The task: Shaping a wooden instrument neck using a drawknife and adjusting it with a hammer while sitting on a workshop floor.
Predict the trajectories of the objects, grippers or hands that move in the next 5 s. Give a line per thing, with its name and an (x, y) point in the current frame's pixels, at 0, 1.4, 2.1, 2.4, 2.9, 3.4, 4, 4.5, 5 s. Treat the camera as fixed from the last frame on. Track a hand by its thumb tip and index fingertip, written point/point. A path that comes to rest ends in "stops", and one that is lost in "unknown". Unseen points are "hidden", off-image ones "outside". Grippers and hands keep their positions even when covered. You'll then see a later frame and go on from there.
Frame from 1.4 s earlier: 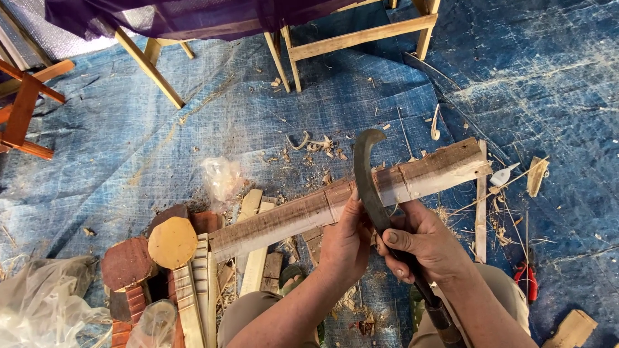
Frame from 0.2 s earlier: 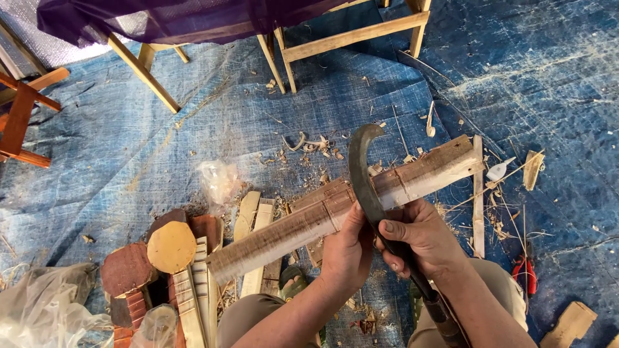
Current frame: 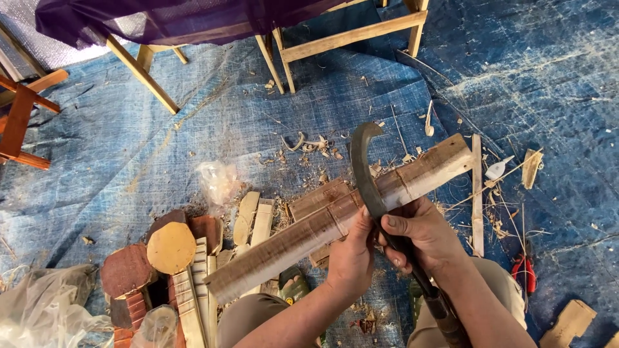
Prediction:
long wooden instrument neck: (340, 217) (403, 183) (432, 175) (438, 178) (439, 182) (440, 181) (438, 180) (441, 178) (448, 172)
hooked knife with long handle: (380, 216) (367, 235) (373, 235) (370, 239) (368, 240) (369, 240) (373, 237) (379, 231) (379, 236)
left hand: (363, 213)/(380, 219) (346, 220)/(348, 211) (342, 210)/(345, 216) (348, 209)/(354, 206) (344, 212)/(350, 210) (347, 212)/(349, 217) (358, 226)/(349, 216) (365, 223)/(360, 204) (357, 213)/(362, 209)
right hand: (386, 222)/(383, 224) (370, 225)/(365, 234) (378, 236)/(363, 206) (375, 241)/(361, 220) (373, 242)/(359, 225) (374, 241)/(361, 229) (379, 237)/(367, 227) (385, 228)/(380, 229) (386, 234)/(373, 218)

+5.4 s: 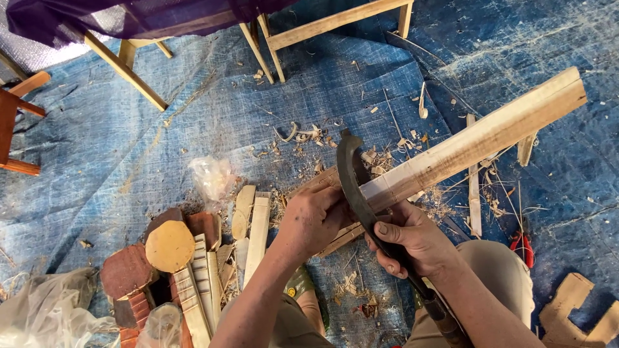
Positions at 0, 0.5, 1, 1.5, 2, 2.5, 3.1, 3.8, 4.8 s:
long wooden instrument neck: (442, 160) (441, 165) (433, 172) (441, 168) (435, 164) (432, 168) (434, 170) (426, 155) (330, 204)
hooked knife with long handle: (371, 224) (369, 226) (371, 227) (382, 221) (380, 228) (374, 231) (373, 230) (389, 219) (397, 222)
left hand: (348, 203)/(352, 202) (351, 204)/(353, 203) (357, 221)/(351, 221) (368, 213)/(358, 191) (353, 200)/(353, 194) (349, 202)/(350, 198) (349, 207)/(346, 207) (362, 200)/(360, 191) (373, 210)/(377, 217)
right hand: (380, 224)/(366, 209) (378, 226)/(368, 219) (377, 227)/(369, 229) (389, 206)/(379, 229) (384, 235)/(372, 190) (379, 239)/(365, 208) (379, 235)/(368, 196) (396, 204)/(372, 193) (408, 217)/(400, 217)

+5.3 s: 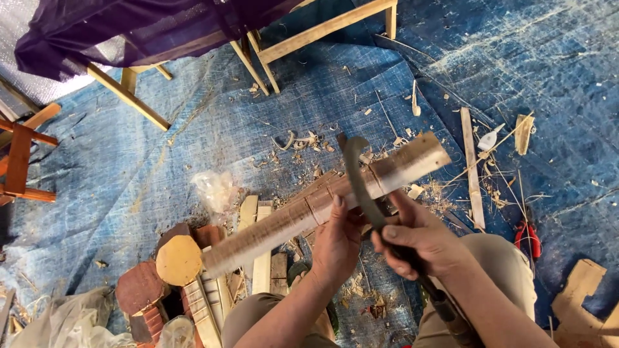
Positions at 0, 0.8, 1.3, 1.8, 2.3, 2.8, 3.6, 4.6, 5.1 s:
long wooden instrument neck: (327, 203) (330, 206) (330, 207) (333, 212) (330, 217) (321, 213) (329, 217) (322, 214) (326, 220)
hooked knife with long handle: (380, 224) (371, 231) (370, 233) (371, 232) (370, 225) (387, 223) (372, 224) (397, 216) (380, 227)
left hand: (338, 195)/(360, 213) (344, 206)/(363, 221) (345, 208)/(363, 218) (348, 213)/(367, 221) (348, 213)/(358, 233) (346, 208)/(372, 224) (351, 218)/(366, 233) (352, 211)/(366, 229) (366, 232)/(368, 206)
right hand: (387, 231)/(376, 181) (375, 239)/(364, 213) (376, 242)/(369, 220) (376, 240)/(372, 239) (377, 229)/(374, 219) (397, 223)/(411, 222) (379, 233)/(373, 210) (411, 220)/(409, 243) (391, 234)/(376, 216)

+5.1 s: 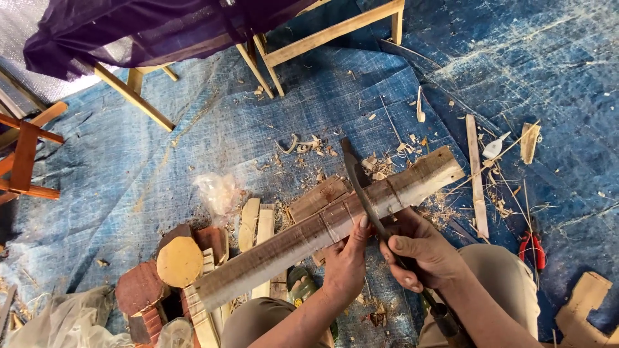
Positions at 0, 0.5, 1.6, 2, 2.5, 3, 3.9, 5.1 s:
long wooden instrument neck: (329, 225) (327, 235) (295, 200) (298, 202) (301, 205) (302, 206) (302, 211) (305, 213)
hooked knife with long handle: (383, 233) (381, 234) (355, 203) (360, 208) stops
left hand: (368, 238)/(371, 212) (368, 231)/(380, 252) (318, 190)/(336, 217) (324, 200)/(339, 207) (327, 203)/(342, 213) (330, 197)/(345, 214) (328, 199)/(338, 228) (329, 203)/(345, 221)
right hand: (395, 241)/(379, 222) (389, 241)/(387, 243) (365, 199)/(335, 181) (364, 219)/(340, 188) (361, 218)/(342, 193) (359, 212)/(355, 206) (360, 215)/(364, 212) (354, 214)/(366, 215)

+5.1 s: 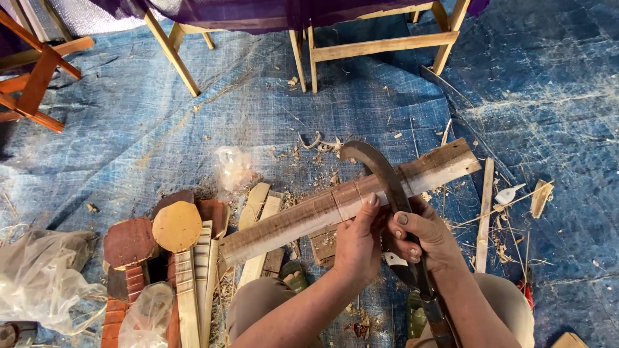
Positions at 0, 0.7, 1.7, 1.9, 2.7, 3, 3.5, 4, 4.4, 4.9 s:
long wooden instrument neck: (348, 200) (348, 199) (341, 192) (336, 195) (326, 199) (318, 196) (320, 192) (313, 201) (308, 197) (313, 208)
hooked knife with long handle: (401, 209) (405, 208) (445, 214) (433, 221) (389, 222) (454, 222) (393, 230) (404, 218) (392, 230) (391, 223)
left hand: (376, 196)/(385, 217) (370, 192)/(381, 222) (360, 189)/(378, 207) (357, 187)/(378, 204) (363, 189)/(385, 211) (355, 187)/(374, 199) (357, 181)/(352, 159) (363, 175)/(361, 171) (354, 187)/(367, 204) (362, 191)/(356, 180)
right hand: (398, 212)/(408, 216) (405, 206)/(409, 212) (473, 184)/(427, 171) (446, 204)/(426, 192) (384, 227)/(383, 194) (458, 209)/(449, 173) (383, 234)/(403, 186) (397, 224)/(408, 186) (383, 236)/(401, 189) (386, 224)/(398, 200)

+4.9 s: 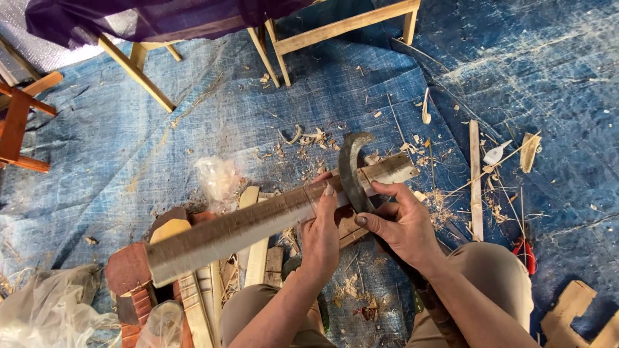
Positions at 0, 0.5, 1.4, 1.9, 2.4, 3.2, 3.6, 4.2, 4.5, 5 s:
long wooden instrument neck: (284, 212) (290, 233) (258, 222) (265, 205) (272, 211) (267, 220) (278, 215) (276, 216) (279, 221) (279, 221)
hooked knife with long handle: (368, 213) (370, 210) (390, 221) (361, 227) (366, 219) (404, 214) (367, 225) (365, 228) (370, 222) (367, 227)
left hand: (328, 187)/(327, 175) (348, 214)/(339, 195) (328, 191)/(333, 171) (323, 187)/(319, 165) (325, 197)/(329, 176) (328, 191)/(325, 169) (326, 198)/(326, 177) (325, 199)/(328, 179) (337, 214)/(335, 196) (332, 205)/(330, 177)
right hand: (361, 215)/(373, 188) (360, 212)/(373, 192) (380, 209)/(384, 196) (354, 235)/(364, 190) (360, 226)/(365, 191) (397, 205)/(399, 194) (360, 233)/(372, 188) (360, 234)/(369, 192) (366, 229)/(372, 196) (362, 235)/(371, 192)

